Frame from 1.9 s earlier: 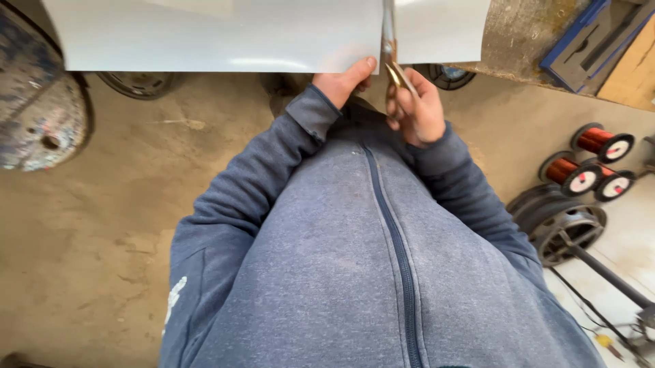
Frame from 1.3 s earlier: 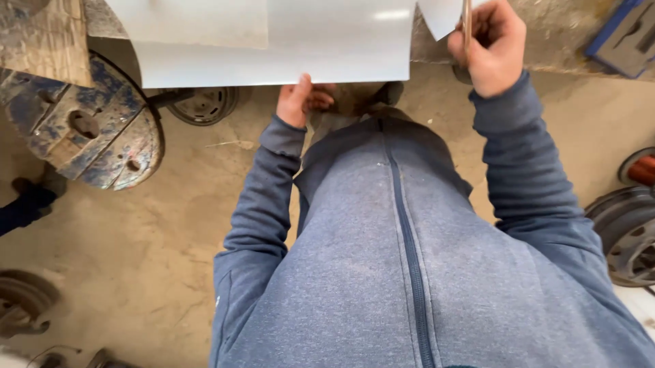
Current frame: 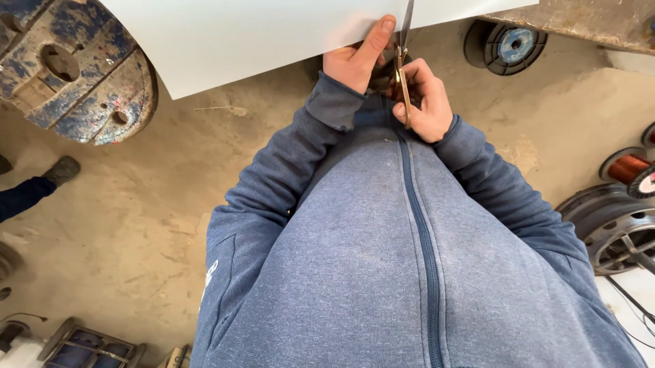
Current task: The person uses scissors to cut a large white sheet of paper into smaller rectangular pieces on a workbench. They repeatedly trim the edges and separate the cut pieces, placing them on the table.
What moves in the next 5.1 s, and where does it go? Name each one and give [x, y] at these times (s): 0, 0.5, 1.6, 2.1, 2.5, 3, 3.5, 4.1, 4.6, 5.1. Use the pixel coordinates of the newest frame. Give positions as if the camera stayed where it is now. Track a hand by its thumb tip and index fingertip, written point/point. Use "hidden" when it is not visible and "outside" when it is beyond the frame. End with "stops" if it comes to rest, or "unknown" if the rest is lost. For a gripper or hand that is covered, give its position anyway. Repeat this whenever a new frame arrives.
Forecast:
brass-handled scissors: [402, 56] [398, 56] [401, 48] [399, 51] [401, 52] [406, 55] [404, 53] [409, 40] [409, 27] [428, 9]
white paper sheet: [292, 33] [286, 37] [284, 34] [287, 36] [288, 40] [291, 41] [292, 48] [294, 45] [291, 43] [284, 36]
left hand: [387, 25]/[390, 30] [384, 25]/[388, 27] [386, 26]/[391, 30] [385, 26]/[390, 33] [389, 38]/[391, 46] [395, 47]/[397, 53] [392, 46]/[395, 52] [395, 53]/[399, 48] [391, 50]/[396, 52] [400, 54]/[398, 41]
right hand: [393, 108]/[398, 81] [390, 107]/[398, 81] [390, 103]/[399, 86] [391, 100]/[402, 87] [392, 99]/[400, 84] [397, 93]/[401, 77] [394, 88]/[405, 80] [400, 73]/[406, 66] [401, 61]/[408, 58] [418, 22]/[425, 13]

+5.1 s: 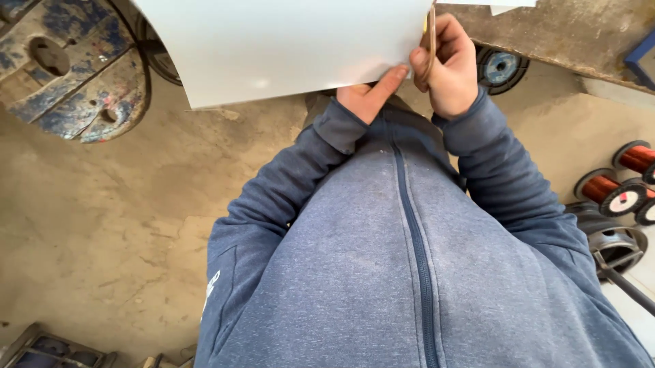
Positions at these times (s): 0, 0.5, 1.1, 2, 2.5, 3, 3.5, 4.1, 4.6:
brass-handled scissors: [431, 31] [472, 23] [388, 66] [391, 68] [392, 67] [394, 67] stops
white paper sheet: [292, 46] [350, 41] [327, 38] [318, 49] [319, 48] [323, 48] [321, 49] [329, 53] [331, 53]
left hand: [402, 70]/[401, 58] [321, 56]/[330, 56] [363, 32]/[369, 32] [367, 37]/[375, 31] [369, 36]/[377, 31] [373, 35]/[381, 31] [374, 37]/[380, 33] [379, 42]/[382, 57] [379, 42]/[383, 58]
right hand: [421, 42]/[427, 34] [450, 33]/[464, 25] [389, 122]/[390, 94] [390, 121]/[390, 91] [389, 120]/[392, 93] [389, 116]/[394, 93] [385, 110]/[394, 94] [390, 107]/[398, 93] [389, 105]/[398, 93]

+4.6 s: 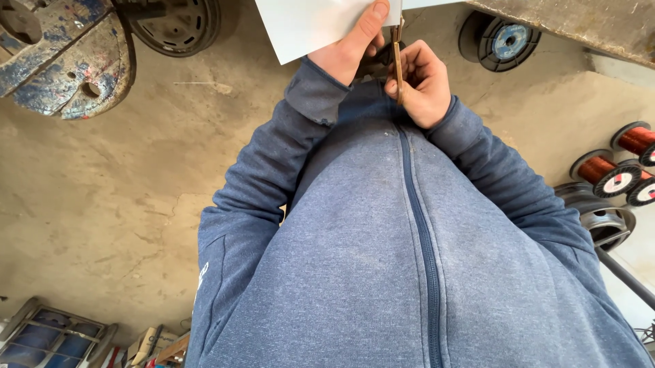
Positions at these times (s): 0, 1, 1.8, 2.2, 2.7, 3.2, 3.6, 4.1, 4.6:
brass-handled scissors: [398, 36] [398, 38] [401, 37] [402, 31] [464, 4] [504, 9] [460, 26] [467, 20] [412, 54]
white paper sheet: [322, 22] [328, 25] [333, 27] [336, 30] [303, 13] [382, 37] [385, 35] [379, 28] [340, 4]
left hand: [378, 9]/[382, 28] [378, 17]/[381, 35] [382, 28]/[387, 34] [381, 33]/[386, 38] [358, 34]/[359, 39] [378, 89]/[390, 65] [355, 83]/[371, 48] [402, 75]/[407, 72] [392, 12]/[400, 6]
right hand: [388, 82]/[398, 69] [388, 73]/[398, 62] [387, 65]/[396, 54] [390, 59]/[399, 50] [448, 20]/[452, 8] [489, 1]/outside [435, 41]/[457, 34] [441, 34]/[472, 11] [401, 115]/[409, 77]

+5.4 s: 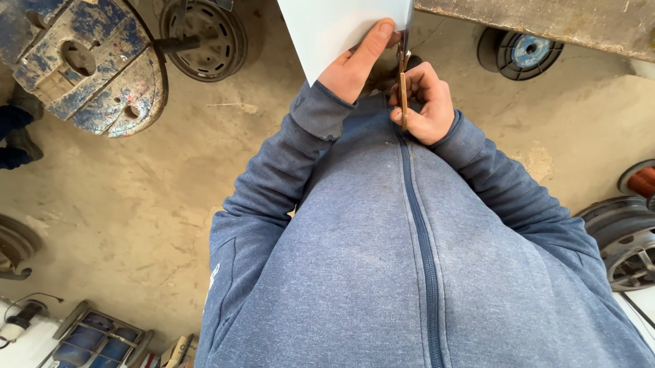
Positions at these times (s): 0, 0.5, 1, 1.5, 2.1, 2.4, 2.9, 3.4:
brass-handled scissors: [403, 61] [405, 58] [409, 59] [410, 67] [414, 81] [413, 80] [421, 59] [438, 27]
white paper sheet: [340, 28] [342, 28] [352, 25] [361, 26] [367, 30] [365, 32] [373, 34] outside
left hand: [385, 31]/[396, 22] [387, 33]/[396, 26] [389, 43]/[398, 45] [392, 52]/[400, 54] [397, 61]/[406, 48] [399, 62]/[407, 46] [399, 73]/[403, 74] [347, 9]/[354, 29]
right hand: [391, 112]/[401, 87] [392, 103]/[404, 87] [395, 101]/[408, 84] [396, 94]/[408, 80] [399, 90]/[412, 76] [400, 88]/[413, 74] [407, 83]/[417, 69] [422, 66]/[429, 60]

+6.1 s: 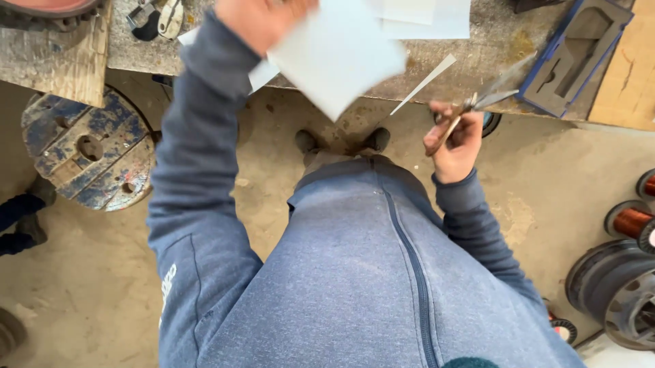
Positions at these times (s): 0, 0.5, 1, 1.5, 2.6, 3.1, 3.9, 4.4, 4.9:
brass-handled scissors: [469, 105] [408, 93] [413, 87] [395, 117] [381, 129] [379, 132] [381, 130] [386, 134] [388, 138]
white rectangular paper piece: [336, 53] [353, 137] [355, 114] [330, 109] [328, 112] [322, 108] [325, 108] [337, 108] [338, 112]
left hand: [297, 6]/[308, 7] [315, 94]/[336, 72] [372, 145]/[375, 130] [361, 116]/[366, 111] [362, 109]/[360, 94] [358, 112]/[359, 95] [362, 109]/[364, 92] [368, 119]/[371, 111] [371, 120]/[374, 115]
right hand: [428, 130]/[453, 117] [385, 129]/[399, 121] [391, 102]/[412, 98] [386, 153]/[398, 141] [380, 175]/[385, 148] [380, 175]/[384, 149] [377, 166]/[385, 149] [379, 160]/[388, 147] [380, 159]/[390, 147]

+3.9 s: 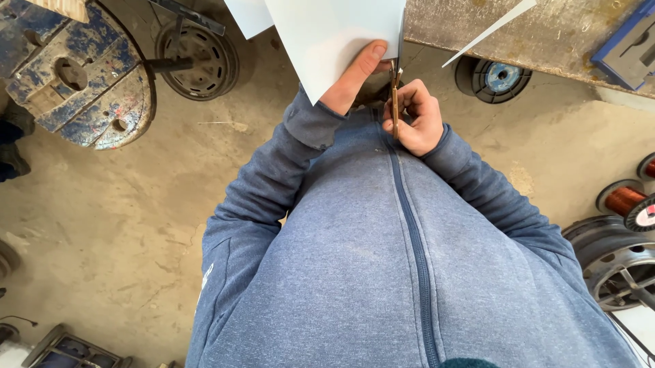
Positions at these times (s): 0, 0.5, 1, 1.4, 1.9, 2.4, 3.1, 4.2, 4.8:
brass-handled scissors: [395, 80] [400, 85] [401, 90] [403, 96] [412, 87] [414, 86] [491, 35] [420, 49] [439, 42]
white rectangular paper piece: [334, 39] [348, 42] [348, 48] [354, 50] [368, 46] [375, 48] [336, 35] outside outside
left hand: [378, 48]/[383, 25] [383, 62]/[387, 53] [386, 65]/[390, 58] [389, 74]/[395, 63] [393, 87]/[400, 68] [394, 92]/[396, 80] [371, 75]/[375, 72] outside [362, 60]/[362, 61]
right hand: [384, 122]/[396, 103] [388, 116]/[399, 101] [389, 115]/[402, 101] [392, 110]/[403, 96] [397, 106]/[407, 92] [400, 105]/[409, 94] [478, 79]/[465, 59] [417, 90]/[417, 90] [427, 86]/[428, 86]

